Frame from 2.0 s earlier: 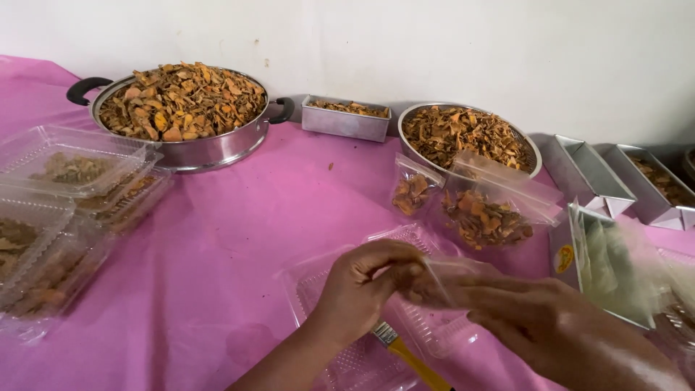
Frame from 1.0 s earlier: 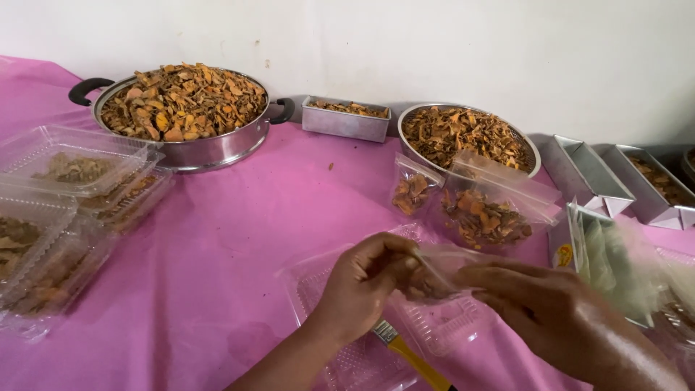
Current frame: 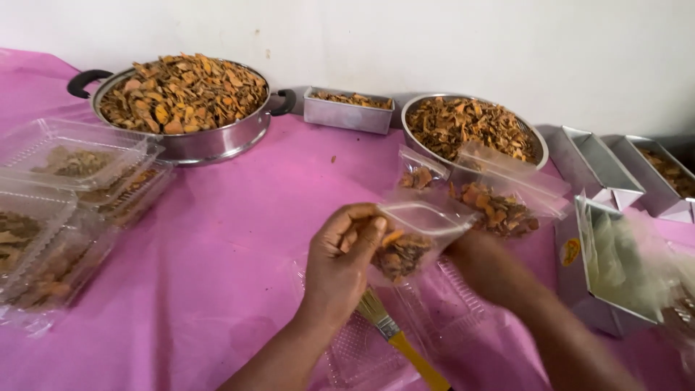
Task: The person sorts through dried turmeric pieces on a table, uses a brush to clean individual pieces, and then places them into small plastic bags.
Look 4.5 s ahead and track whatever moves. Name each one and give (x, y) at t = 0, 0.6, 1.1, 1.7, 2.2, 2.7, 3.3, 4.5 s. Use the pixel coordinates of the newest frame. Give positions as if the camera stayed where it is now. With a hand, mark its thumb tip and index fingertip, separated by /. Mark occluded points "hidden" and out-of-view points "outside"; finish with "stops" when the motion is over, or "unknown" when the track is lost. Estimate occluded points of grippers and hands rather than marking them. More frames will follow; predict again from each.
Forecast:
small clear zip bag of dried turmeric pieces: (408, 243) (429, 256) (437, 262) (438, 279) (440, 285) (439, 275) (432, 277) (416, 259)
left hand: (382, 224)/(386, 213) (409, 247)/(416, 236) (414, 255)/(423, 246) (437, 270)/(436, 253) (445, 274)/(443, 266) (437, 269)/(435, 258) (436, 267)/(439, 259) (396, 235)/(394, 237)
right hand: (448, 256)/(442, 247) (474, 237)/(466, 225) (449, 274)/(453, 238) (453, 269)/(449, 266) (456, 268)/(446, 274) (457, 260)/(451, 268) (455, 264)/(441, 266) (466, 248)/(464, 238)

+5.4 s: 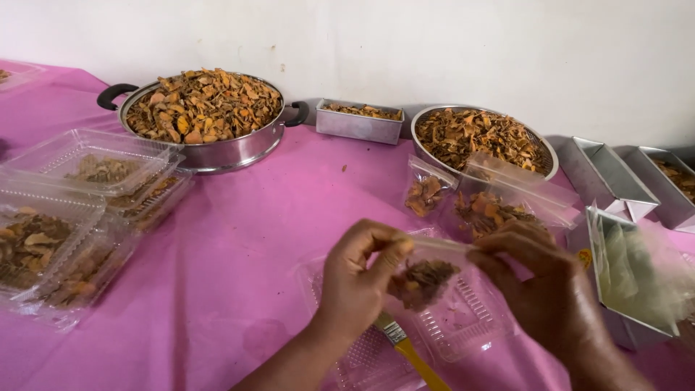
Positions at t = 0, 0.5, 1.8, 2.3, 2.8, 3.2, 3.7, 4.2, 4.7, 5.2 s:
small clear zip bag of dried turmeric pieces: (426, 274) (457, 249) (477, 213) (472, 209) (454, 214) (456, 207) (452, 233) (460, 243) (461, 248) (456, 242)
left hand: (407, 248)/(406, 250) (418, 256)/(418, 241) (418, 270)/(414, 212) (413, 266)/(408, 211) (415, 257)/(401, 221) (404, 251)/(406, 229) (422, 259)/(401, 240) (419, 257)/(382, 235) (420, 264)/(391, 253) (421, 260)/(408, 248)
right hand: (472, 259)/(473, 255) (520, 231)/(517, 230) (548, 215)/(538, 222) (546, 216)/(538, 219) (518, 221)/(514, 229) (524, 221)/(519, 224) (515, 216)/(503, 224) (512, 221)/(506, 228) (514, 227)/(501, 232) (509, 222)/(503, 231)

